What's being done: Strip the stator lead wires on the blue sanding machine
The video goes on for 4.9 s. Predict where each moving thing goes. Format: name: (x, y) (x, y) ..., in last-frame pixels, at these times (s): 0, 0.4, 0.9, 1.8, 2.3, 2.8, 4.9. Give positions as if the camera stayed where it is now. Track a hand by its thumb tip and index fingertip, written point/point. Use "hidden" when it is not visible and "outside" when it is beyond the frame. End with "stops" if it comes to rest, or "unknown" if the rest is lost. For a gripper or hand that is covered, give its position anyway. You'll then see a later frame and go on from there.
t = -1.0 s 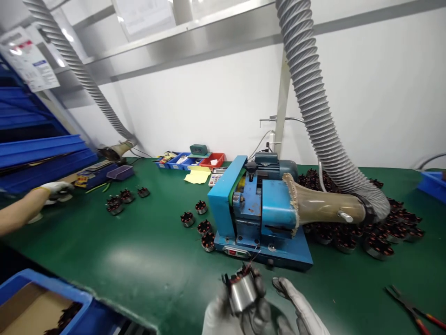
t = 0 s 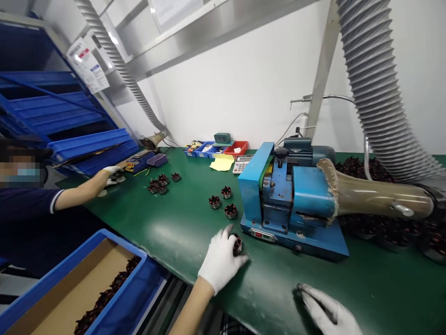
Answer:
black stator with copper windings: (236, 246) (275, 280) (290, 302) (312, 258) (313, 234) (318, 292) (318, 293)
left hand: (245, 257)/(242, 244) (274, 301)/(267, 254) (302, 329)/(290, 285) (318, 269)/(301, 241) (308, 238)/(304, 227) (323, 304)/(305, 263) (333, 319)/(313, 265)
right hand: (305, 293)/(300, 289) (295, 292)/(290, 270) (302, 285)/(304, 294) (323, 252)/(320, 236) (302, 231)/(305, 227) (373, 242)/(367, 262) unknown

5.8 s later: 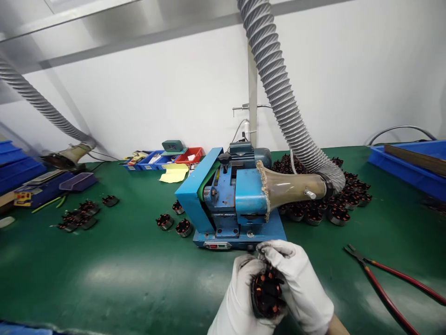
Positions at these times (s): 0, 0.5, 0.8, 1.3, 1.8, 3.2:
black stator with copper windings: (268, 292) (251, 237) (254, 230) (239, 281) outside (252, 257)
right hand: (265, 248)/(265, 248) (243, 248)/(250, 228) (247, 232)/(250, 224) (300, 302)/(272, 253) (269, 280)/(277, 300) (247, 256)/(252, 238)

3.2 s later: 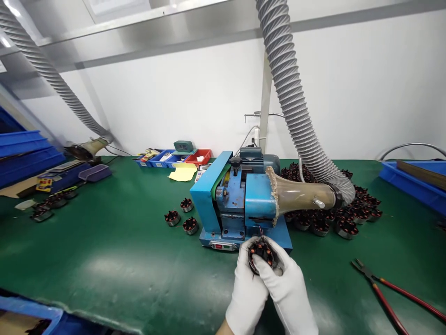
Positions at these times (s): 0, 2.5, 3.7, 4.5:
black stator with copper windings: (262, 256) (92, 201) stops
black stator with copper windings: (190, 225) (192, 264) (264, 260) (268, 262)
left hand: (264, 259)/(258, 241) (191, 267)/(195, 266) (267, 263)/(254, 246) (268, 263)/(259, 242)

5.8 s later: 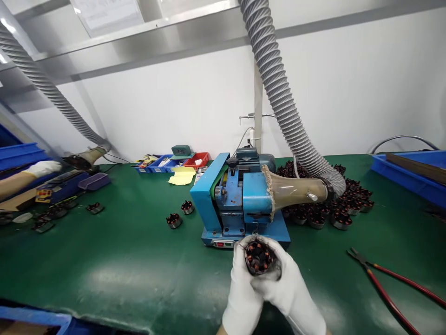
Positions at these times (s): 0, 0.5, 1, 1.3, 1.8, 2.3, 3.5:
black stator with copper windings: (259, 258) (261, 230) (267, 281) (252, 289) (252, 304) (255, 312) (272, 304)
left hand: (266, 263)/(254, 242) (261, 230)/(257, 221) unknown
right hand: (252, 272)/(256, 240) (253, 228)/(253, 220) (275, 284)/(273, 275) (300, 267)/(291, 267) (273, 294)/(273, 299) (266, 318)/(258, 301) (276, 265)/(269, 259)

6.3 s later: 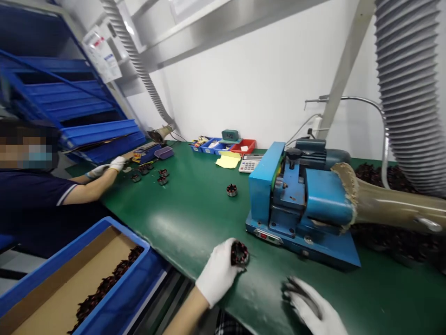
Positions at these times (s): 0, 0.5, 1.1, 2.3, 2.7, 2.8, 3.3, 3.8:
black stator with copper windings: (239, 254) outside (319, 236) (345, 323) (334, 307) (330, 282) (324, 236) (325, 298)
left hand: (237, 265)/(235, 240) (331, 334)/(326, 322) (319, 240)/(310, 225) outside/(335, 286) outside/(334, 280) (334, 297)/(326, 258) (323, 236)/(319, 227) (340, 322)/(319, 265)
right hand: (288, 294)/(282, 281) (343, 306)/(350, 329) (313, 231)/(314, 228) (383, 297)/(354, 280) (391, 263)/(374, 253) (341, 275)/(331, 251) (315, 230)/(313, 225) (355, 304)/(340, 271)

